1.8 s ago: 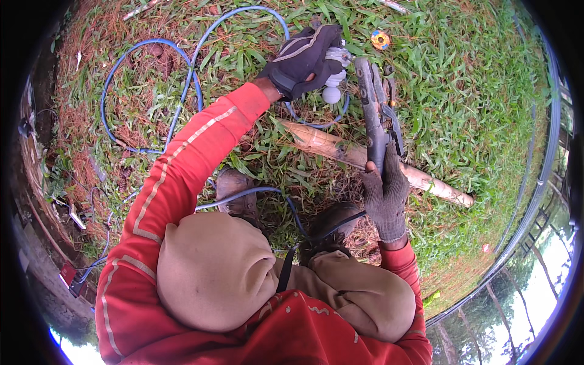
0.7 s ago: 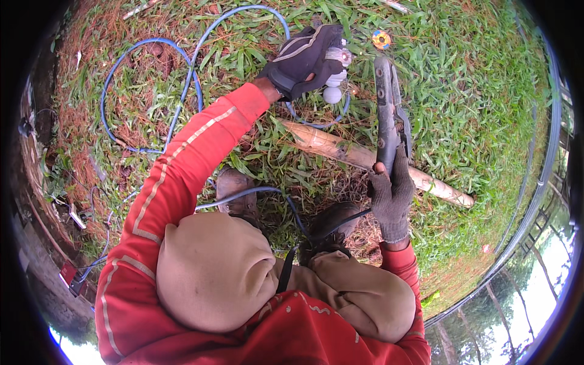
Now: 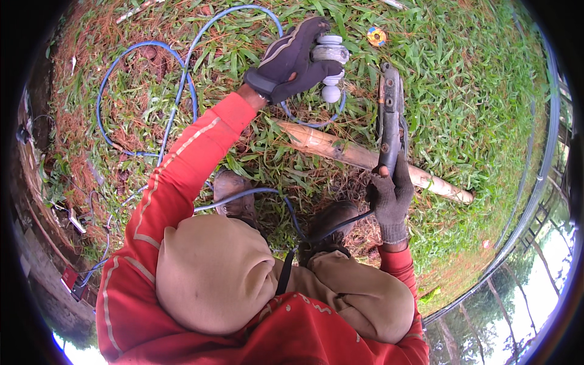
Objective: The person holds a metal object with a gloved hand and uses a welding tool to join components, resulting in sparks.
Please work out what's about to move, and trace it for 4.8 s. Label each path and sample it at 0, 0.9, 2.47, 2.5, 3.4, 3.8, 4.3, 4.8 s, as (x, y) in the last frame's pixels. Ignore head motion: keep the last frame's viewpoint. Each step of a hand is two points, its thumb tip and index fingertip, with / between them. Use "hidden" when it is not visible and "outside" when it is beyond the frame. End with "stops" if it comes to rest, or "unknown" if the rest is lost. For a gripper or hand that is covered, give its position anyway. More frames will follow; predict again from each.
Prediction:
grey ribbed metal finial: (330, 58) (328, 52) (321, 49) stops
welding electrode holder: (391, 120) (401, 128) (376, 100) (376, 100) (370, 99) (370, 99) (378, 97) (373, 98)
left hand: (334, 65)/(325, 23) (313, 63)/(310, 46) (296, 51)/(289, 25) stops
right hand: (378, 172)/(391, 148) (380, 179)/(396, 157) (370, 153)/(389, 126) (369, 153)/(389, 125) (368, 149)/(384, 125) (369, 149)/(385, 124) (373, 151)/(393, 123) (369, 148)/(389, 122)

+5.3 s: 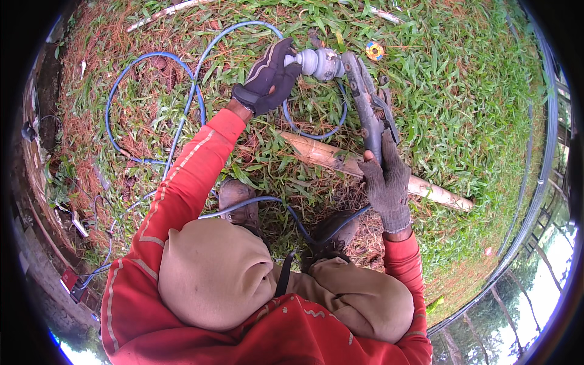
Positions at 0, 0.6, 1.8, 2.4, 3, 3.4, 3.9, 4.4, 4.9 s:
welding electrode holder: (369, 109) (376, 108) (371, 110) (373, 105) (368, 104) (368, 105) (382, 107) (369, 105) (369, 105)
left hand: (297, 69)/(290, 41) (299, 69)/(292, 40) (286, 65)/(285, 44) (298, 68)/(291, 40) (296, 68)/(290, 41) (298, 69)/(292, 41) (300, 57)/(291, 36) stops
right hand: (368, 159)/(384, 132) (372, 156)/(387, 132) (366, 154)/(382, 131) (371, 155)/(387, 129) (366, 153)/(382, 129) (368, 153)/(382, 128) (379, 159)/(396, 134) (369, 156)/(386, 128) (369, 157)/(387, 129)

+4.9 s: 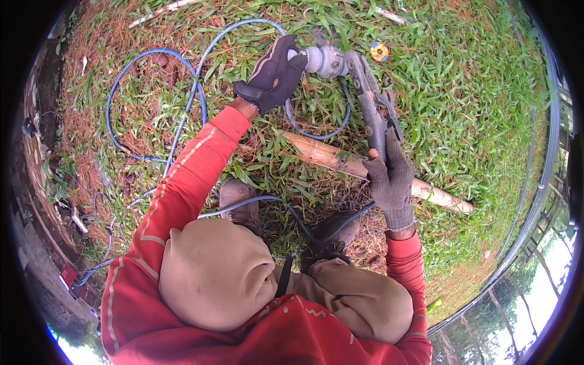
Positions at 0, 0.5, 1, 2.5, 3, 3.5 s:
welding electrode holder: (372, 107) (370, 105) (372, 104) (369, 102) (386, 98) (377, 101)

